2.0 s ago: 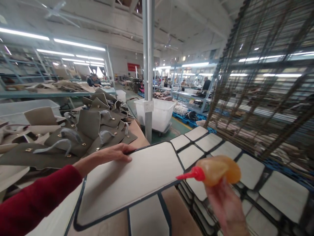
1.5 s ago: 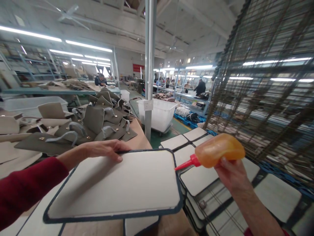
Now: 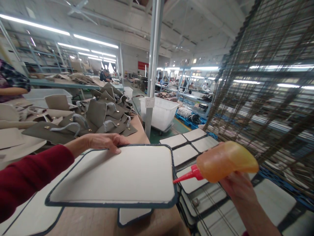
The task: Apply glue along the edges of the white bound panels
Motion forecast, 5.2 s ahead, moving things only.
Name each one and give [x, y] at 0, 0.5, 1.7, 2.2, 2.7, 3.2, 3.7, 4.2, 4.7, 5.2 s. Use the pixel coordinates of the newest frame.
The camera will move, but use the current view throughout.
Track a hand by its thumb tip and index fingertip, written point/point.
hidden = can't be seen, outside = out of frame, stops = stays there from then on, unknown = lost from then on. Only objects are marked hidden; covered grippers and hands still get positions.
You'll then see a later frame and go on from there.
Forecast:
amber glue bottle with red nozzle: [225, 163] [225, 165] [217, 169] [211, 166] [202, 164] [195, 164] [190, 165] [187, 167] [179, 170] [171, 170]
left hand: [121, 154]/[133, 156] [119, 156]/[131, 156] [119, 155]/[132, 147] [121, 156]/[132, 149] [120, 156]/[130, 148] [119, 156]/[128, 150] [119, 156]/[129, 150] [117, 156]/[127, 151] [115, 156]/[123, 152] [114, 153]/[119, 150]
right hand: [224, 168]/[221, 152] [222, 170]/[220, 150] [211, 172]/[223, 164] [206, 168]/[220, 163] [198, 166]/[210, 161] [189, 166]/[203, 160] [185, 169]/[196, 162] [182, 168]/[193, 162] [172, 174]/[186, 165] [165, 174]/[175, 165]

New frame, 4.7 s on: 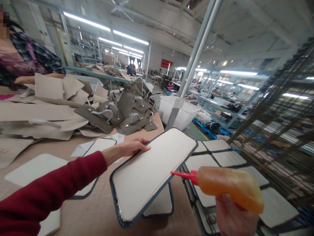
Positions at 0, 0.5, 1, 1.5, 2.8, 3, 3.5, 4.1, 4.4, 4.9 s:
amber glue bottle with red nozzle: [228, 186] [220, 183] [216, 188] [209, 193] [208, 175] [196, 181] [187, 139] [187, 152] [174, 159] [163, 159]
long white panel with dark binding: [151, 170] [149, 167] [152, 163] [152, 154] [149, 152] [148, 149] [144, 156] [139, 159] [137, 156] [139, 154]
left hand: [153, 151]/[157, 147] [152, 147]/[154, 145] [153, 145]/[155, 143] [152, 139]/[152, 136] [149, 138]/[148, 134] [147, 137]/[145, 133] [141, 141]/[144, 136] [134, 146]/[142, 141] [133, 143]/[140, 137] [132, 142]/[140, 135]
right hand: [220, 188]/[235, 182] [214, 185]/[222, 178] [208, 194]/[218, 184] [204, 195]/[209, 187] [203, 179]/[211, 172] [193, 188]/[202, 177] [186, 141]/[198, 135] [183, 156]/[194, 148] [174, 160]/[184, 151] [165, 157]/[174, 147]

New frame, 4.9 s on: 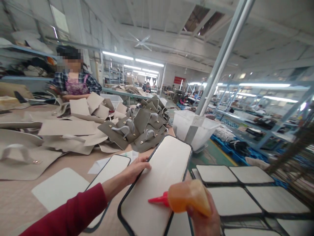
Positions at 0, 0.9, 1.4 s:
amber glue bottle with red nozzle: [187, 197] [190, 184] [194, 193]
long white panel with dark binding: [157, 186] [155, 181] [150, 186]
right hand: [191, 197]/[200, 181] [195, 185]/[201, 172] [197, 192]/[204, 179]

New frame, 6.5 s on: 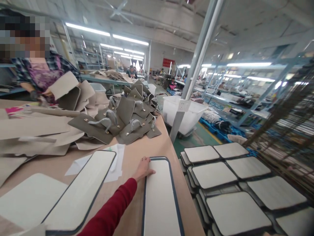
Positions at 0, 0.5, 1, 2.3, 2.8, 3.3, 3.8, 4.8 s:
long white panel with dark binding: [161, 199] [161, 205] [183, 212] hidden hidden outside outside outside
left hand: [153, 172]/[150, 162] [150, 179]/[146, 168] [183, 182]/[181, 173] unknown

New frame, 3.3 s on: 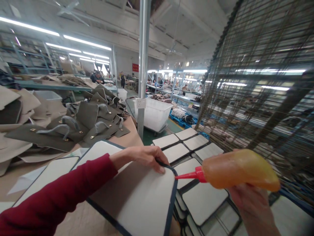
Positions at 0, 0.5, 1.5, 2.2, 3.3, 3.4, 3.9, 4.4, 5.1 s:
amber glue bottle with red nozzle: [227, 164] [223, 161] [216, 174] [214, 176] [211, 170] [209, 167] [202, 154] [192, 144] [179, 144]
long white panel with dark binding: [135, 195] [124, 198] [104, 206] [105, 196] [109, 191] [112, 189] [120, 190] [120, 188] [106, 200]
left hand: [167, 175]/[168, 178] [162, 173]/[162, 176] [150, 166]/[152, 170] [144, 160]/[149, 162] [137, 145]/[140, 144] [138, 144]/[140, 143] [137, 142]/[135, 141] [131, 140]/[129, 141] [124, 140]/[121, 141]

